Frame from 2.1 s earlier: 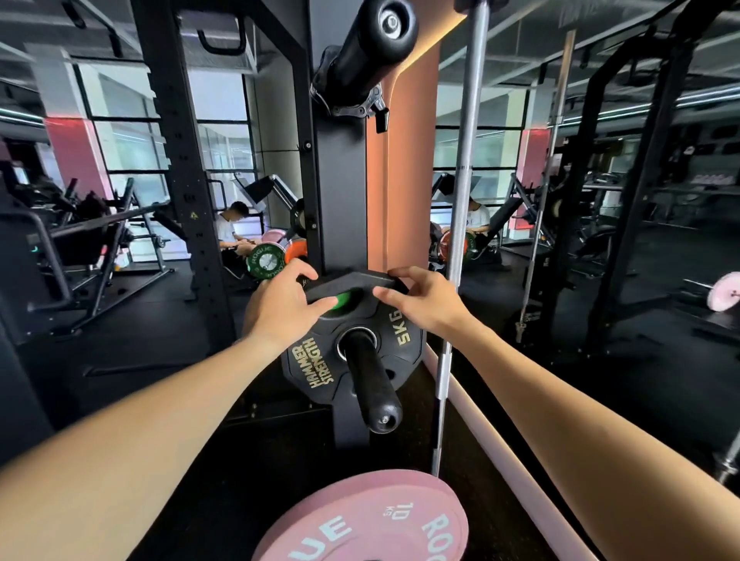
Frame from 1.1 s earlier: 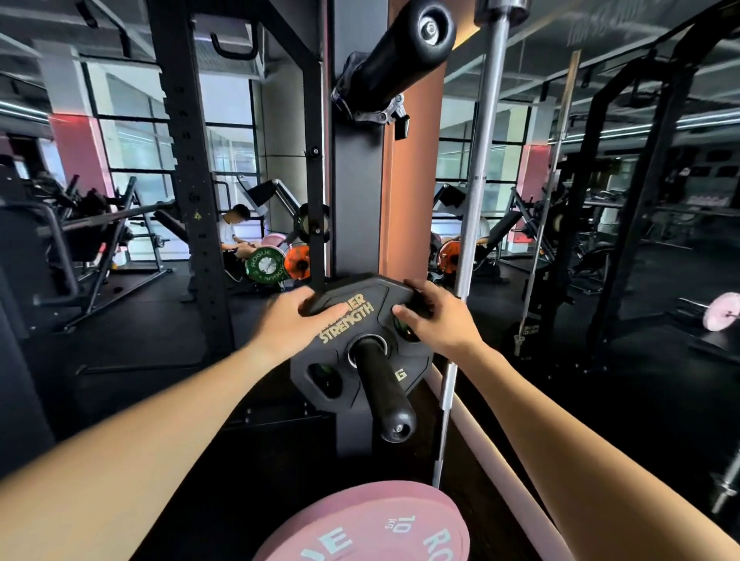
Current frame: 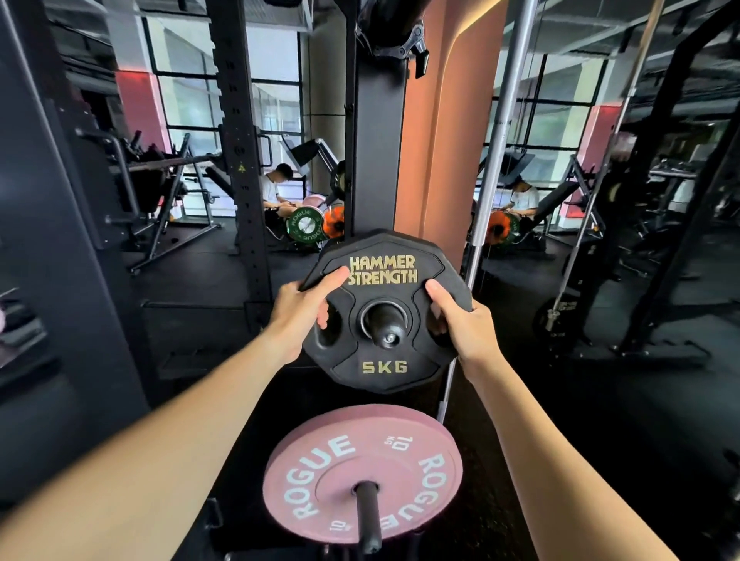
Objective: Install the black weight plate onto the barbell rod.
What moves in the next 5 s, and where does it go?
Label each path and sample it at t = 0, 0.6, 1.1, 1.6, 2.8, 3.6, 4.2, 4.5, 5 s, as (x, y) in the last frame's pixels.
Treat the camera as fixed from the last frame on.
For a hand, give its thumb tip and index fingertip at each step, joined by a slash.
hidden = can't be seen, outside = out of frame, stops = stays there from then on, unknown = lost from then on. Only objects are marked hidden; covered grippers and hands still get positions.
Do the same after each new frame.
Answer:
black 5 kg weight plate: (384, 312) (281, 370) hidden hidden outside outside outside outside outside
left hand: (348, 272)/(335, 300) (208, 286)/(188, 338) unknown
right hand: (426, 285)/(434, 305) (351, 315)/(360, 332) unknown

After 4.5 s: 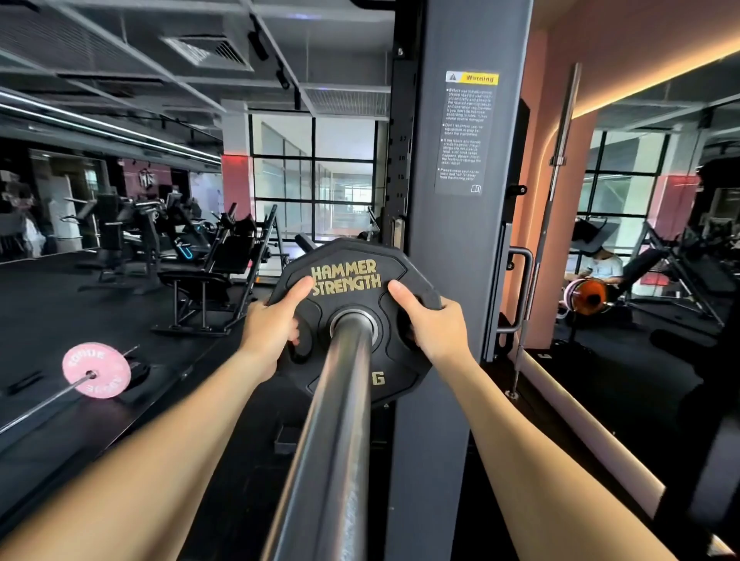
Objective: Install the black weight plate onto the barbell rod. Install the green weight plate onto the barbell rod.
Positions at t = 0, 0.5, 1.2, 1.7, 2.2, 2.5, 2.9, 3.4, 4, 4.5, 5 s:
left hand: (312, 279)/(303, 306) (276, 291)/(264, 308) outside outside outside outside outside outside outside unknown
right hand: (390, 283)/(397, 305) (424, 310)/(440, 308) outside outside outside outside outside outside outside outside unknown

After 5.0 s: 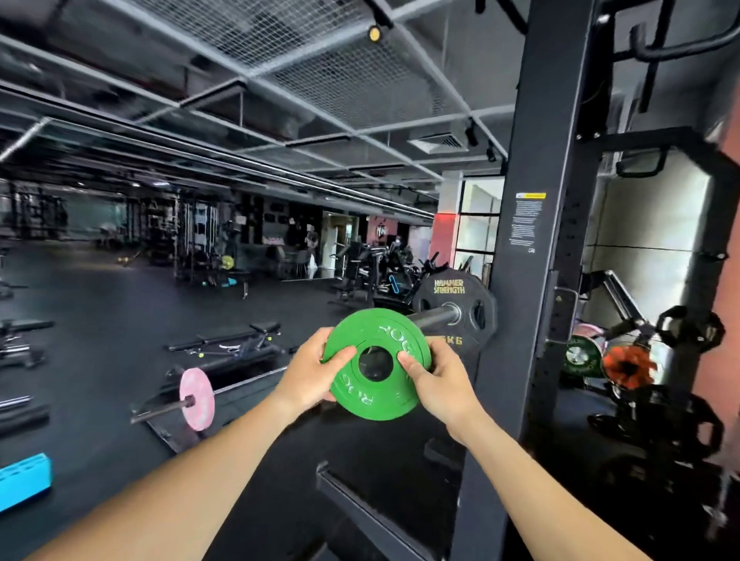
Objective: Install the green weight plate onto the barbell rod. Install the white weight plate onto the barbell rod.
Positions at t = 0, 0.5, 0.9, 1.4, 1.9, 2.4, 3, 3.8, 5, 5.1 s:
green weight plate: (376, 363) (363, 350) (359, 347) (388, 338) (423, 320) (442, 316) (446, 312) (447, 306) stops
left hand: (350, 347)/(349, 335) (343, 334)/(348, 323) (342, 334)/(345, 329) (370, 329)/(375, 321) (410, 316)/(396, 300) (424, 312)/(421, 295) (430, 306)/(433, 291) (530, 344)/(533, 339) outside outside
right hand: (399, 351)/(403, 346) (375, 344)/(393, 336) (370, 338)/(387, 331) (399, 326)/(417, 319) (434, 318)/(446, 301) (454, 312)/(463, 298) (456, 304)/(467, 297) (610, 382)/(620, 384) outside outside

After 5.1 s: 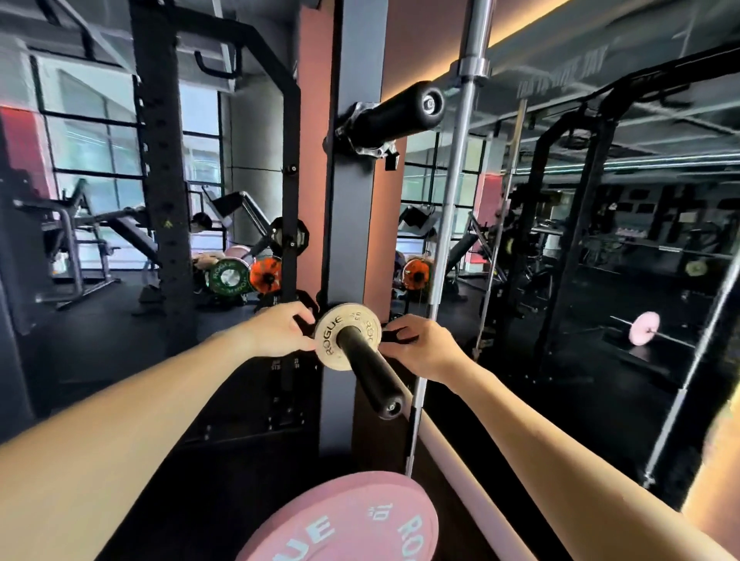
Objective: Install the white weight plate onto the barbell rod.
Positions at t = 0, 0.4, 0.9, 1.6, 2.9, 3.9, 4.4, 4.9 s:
white weight plate: (347, 337) (350, 340) (361, 363) (262, 452) hidden outside outside outside
left hand: (320, 345)/(314, 323) (330, 342)/(326, 340) (350, 358)/(345, 356) (213, 471)/(207, 463) unknown
right hand: (378, 346)/(384, 333) (355, 324)/(365, 308) (385, 350)/(389, 350) (303, 445)/(307, 434) unknown

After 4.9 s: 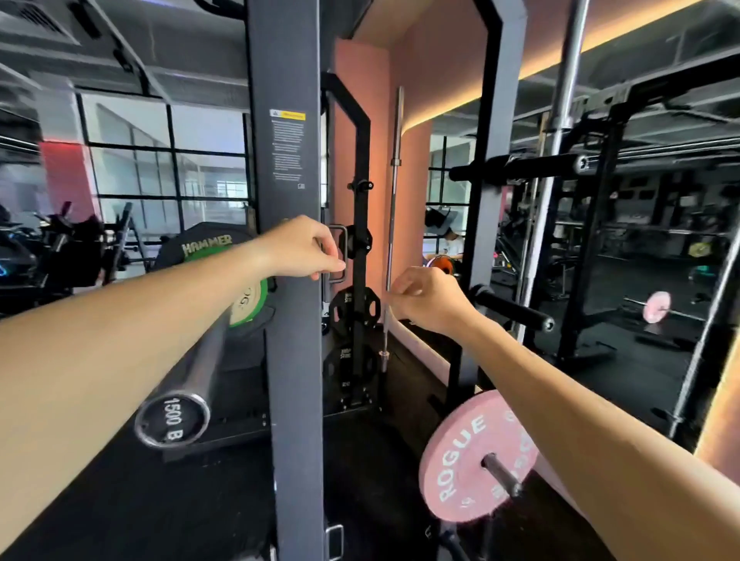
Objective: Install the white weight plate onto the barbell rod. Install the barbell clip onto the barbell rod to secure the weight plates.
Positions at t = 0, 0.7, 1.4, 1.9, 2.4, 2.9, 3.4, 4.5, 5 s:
black barbell clip: (499, 171) (499, 171) (499, 171) (504, 170) (551, 167) (583, 181) (478, 213) (187, 428) (205, 369)
left hand: (351, 268)/(342, 266) (590, 279)/(579, 277) (518, 215)/(514, 204) (504, 174)/(498, 163) (557, 167)/(558, 168) (586, 182)/(587, 185) (452, 202)/(468, 210) (97, 451)/(116, 444) (137, 383)/(159, 385)
right hand: (396, 293)/(399, 298) (657, 286)/(657, 283) (554, 236)/(554, 218) (534, 174)/(522, 178) (579, 168)/(568, 167) (613, 182)/(610, 177) (496, 213)/(494, 208) (226, 403)/(219, 378) (232, 345)/(231, 324)

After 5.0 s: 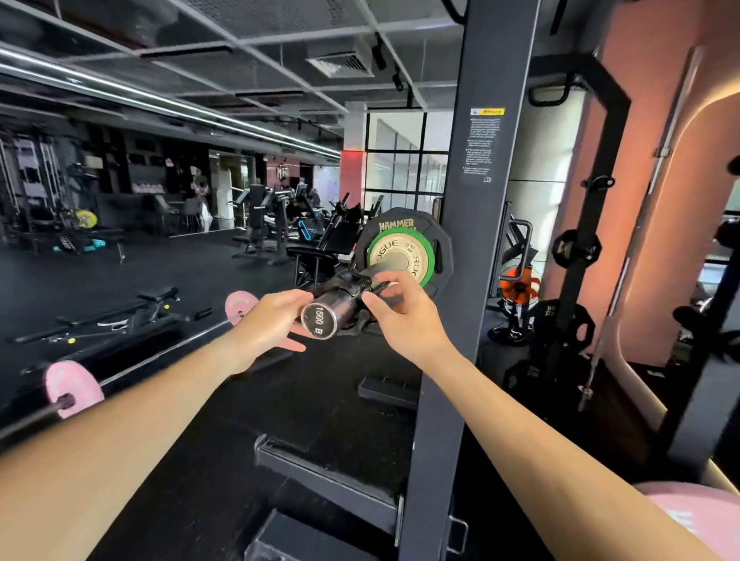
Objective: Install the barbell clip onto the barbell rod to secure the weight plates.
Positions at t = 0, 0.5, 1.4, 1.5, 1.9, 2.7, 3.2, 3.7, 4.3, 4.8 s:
black barbell clip: (347, 301) (385, 272) (400, 264) (401, 265) (406, 264) (403, 266) (405, 266) (405, 266) (405, 266) hidden
left hand: (315, 298)/(326, 305) (360, 249)/(372, 258) (384, 245)/(384, 254) (386, 245)/(385, 254) (393, 244)/(385, 254) (379, 244)/(379, 252) (294, 242)/(289, 245) (192, 276)/(185, 279) (95, 271)/(88, 271) (148, 263)/(148, 267)
right hand: (368, 291)/(374, 278) (399, 261)/(405, 251) (418, 249)/(423, 263) (423, 250)/(421, 265) (430, 256)/(429, 282) (405, 257)/(413, 259) (332, 225)/(333, 230) (206, 256)/(212, 261) (165, 282)/(173, 280) (193, 266)/(197, 263)

